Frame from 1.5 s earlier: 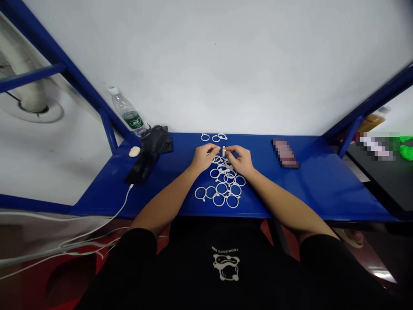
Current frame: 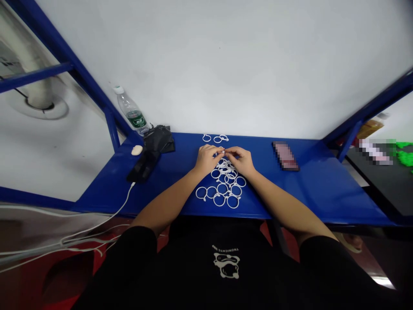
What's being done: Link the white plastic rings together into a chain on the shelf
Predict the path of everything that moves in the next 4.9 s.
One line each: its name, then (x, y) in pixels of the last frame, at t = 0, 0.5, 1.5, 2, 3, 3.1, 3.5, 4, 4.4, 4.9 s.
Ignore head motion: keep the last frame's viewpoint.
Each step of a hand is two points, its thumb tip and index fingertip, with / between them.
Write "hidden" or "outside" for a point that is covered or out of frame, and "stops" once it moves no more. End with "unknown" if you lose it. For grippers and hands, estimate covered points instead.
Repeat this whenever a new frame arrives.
white plastic ring: (206, 138) (206, 138) (209, 144) (222, 143) (226, 156) (227, 154) (226, 156) (224, 158) stops
left hand: (222, 153)/(224, 151) (222, 152)/(221, 155) (229, 166)/(229, 165) (225, 158)/(223, 160) (225, 155)/(225, 154) (225, 154)/(225, 154) (225, 154)/(225, 155) (227, 154)/(227, 156) (225, 153)/(224, 153) (224, 153)/(223, 154)
right hand: (226, 153)/(224, 152) (225, 153)/(222, 152) (213, 148)/(210, 145) (225, 149)/(223, 150) (227, 158)/(226, 157) (227, 158)/(227, 155) (227, 156)/(226, 156) stops

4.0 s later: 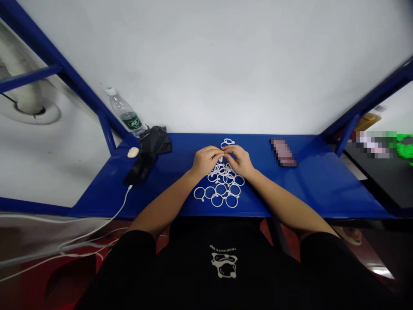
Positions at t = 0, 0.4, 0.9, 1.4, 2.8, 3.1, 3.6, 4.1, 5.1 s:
white plastic ring: (225, 146) (225, 146) (225, 146) (225, 146) (225, 146) (225, 146) (226, 149) (230, 148) (222, 156)
white plastic ring: (228, 140) (228, 140) (228, 140) (228, 140) (224, 156) (223, 155) hidden hidden hidden
left hand: (224, 153)/(224, 155) (222, 152)/(221, 152) (221, 152)/(220, 153) (226, 164)/(229, 164) (221, 156)/(222, 159) (219, 156)/(220, 160) (223, 159)/(226, 160) (226, 164)/(227, 166) (223, 154)/(223, 155)
right hand: (225, 154)/(222, 155) (224, 153)/(223, 155) (224, 154)/(220, 154) (235, 148)/(233, 139) (225, 157)/(225, 158) (224, 157)/(224, 158) (231, 150)/(224, 146) (233, 152)/(231, 150) (224, 153)/(224, 155)

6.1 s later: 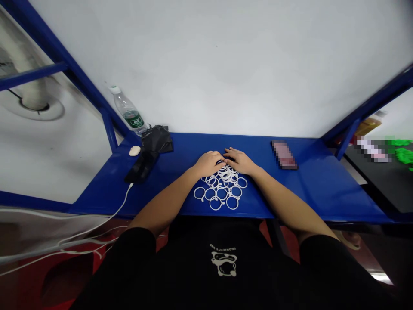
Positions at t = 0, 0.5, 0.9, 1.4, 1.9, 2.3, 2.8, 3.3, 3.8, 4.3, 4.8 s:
white plastic ring: hidden hidden (224, 160) (226, 157) (227, 158) (229, 159) (229, 150) stops
white plastic ring: hidden hidden hidden hidden hidden hidden hidden (222, 164) (227, 158) (229, 158) (228, 149)
left hand: (224, 164)/(224, 162) (221, 162)/(224, 161) (220, 160)/(227, 157) (223, 157)/(228, 153) (224, 157)/(229, 154) (226, 159)/(230, 157) (222, 159)/(223, 159) (221, 160)/(221, 161) (224, 157)/(224, 158) (225, 159)/(225, 160) (219, 153)/(217, 147)
right hand: (224, 161)/(220, 157) (224, 161)/(220, 158) (225, 159)/(222, 157) (227, 157)/(226, 155) (228, 159)/(226, 157) (231, 158)/(229, 159) (233, 148)/(230, 144) (229, 154)/(226, 152) (227, 157)/(225, 158) (229, 159)/(227, 160) (233, 151)/(228, 148)

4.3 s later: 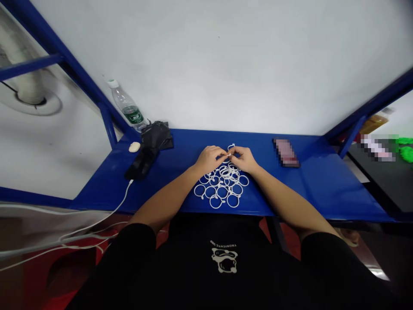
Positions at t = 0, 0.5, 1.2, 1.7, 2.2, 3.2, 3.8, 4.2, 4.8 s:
white plastic ring: (232, 147) (232, 147) (232, 147) (232, 147) (232, 147) (234, 147) (225, 150) (222, 144) (222, 144)
white plastic ring: (230, 155) (229, 146) (225, 150) (224, 149) (224, 149) (224, 149) (224, 151) (220, 145) (220, 145)
white plastic ring: hidden hidden (212, 155) (218, 155) (224, 152) (217, 151) (216, 151) (212, 147) (210, 142)
left hand: (226, 156)/(226, 157) (220, 150)/(218, 144) (210, 155)/(210, 152) (217, 155)/(220, 157) (224, 153)/(222, 156) (217, 152)/(217, 152) (219, 155)/(219, 149) stops
right hand: (230, 156)/(228, 157) (235, 148)/(230, 145) (230, 152)/(226, 149) (222, 163)/(215, 162) (228, 153)/(223, 151) (233, 149)/(230, 144) (226, 154)/(223, 147) (225, 156)/(224, 156) (233, 160)/(233, 156)

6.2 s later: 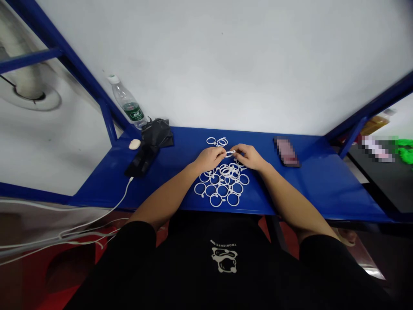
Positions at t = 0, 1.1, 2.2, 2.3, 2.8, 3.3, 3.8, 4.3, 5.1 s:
white plastic ring: (230, 153) (212, 137) (207, 142) stops
white plastic ring: hidden (242, 163) (229, 155) (229, 155) (230, 158) stops
left hand: (224, 154)/(226, 156) (213, 144)/(213, 145) (227, 158)/(225, 160) (226, 157)/(224, 159) (227, 158)/(226, 160) (228, 158)/(225, 159) (228, 158)/(225, 160) stops
right hand: (234, 154)/(230, 153) (234, 154)/(232, 149) (230, 154)/(228, 151) (230, 154)/(227, 152) (233, 158)/(231, 157) (235, 158)/(229, 158) (233, 158)/(229, 159) stops

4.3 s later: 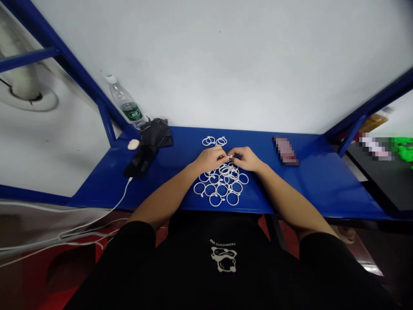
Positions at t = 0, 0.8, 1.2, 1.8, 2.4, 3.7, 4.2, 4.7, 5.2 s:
white plastic ring: (230, 158) (229, 159) (230, 157) (230, 157) (198, 140) stops
white plastic ring: hidden hidden hidden hidden (248, 163) (226, 151) (225, 152) (225, 152) (222, 154)
left hand: (227, 158)/(224, 160) (228, 160)/(224, 162) (227, 157)/(224, 159) (228, 159)/(224, 160) (215, 147)/(213, 141) (224, 150)/(226, 147) (221, 148)/(227, 143) (222, 149)/(226, 146) (217, 150)/(224, 150)
right hand: (232, 159)/(228, 159) (234, 158)/(228, 161) (232, 158)/(228, 159) (233, 157)/(227, 158) (246, 156)/(239, 153) (229, 151)/(226, 149) (228, 153)/(225, 149) (228, 153)/(226, 150) (226, 155)/(226, 155)

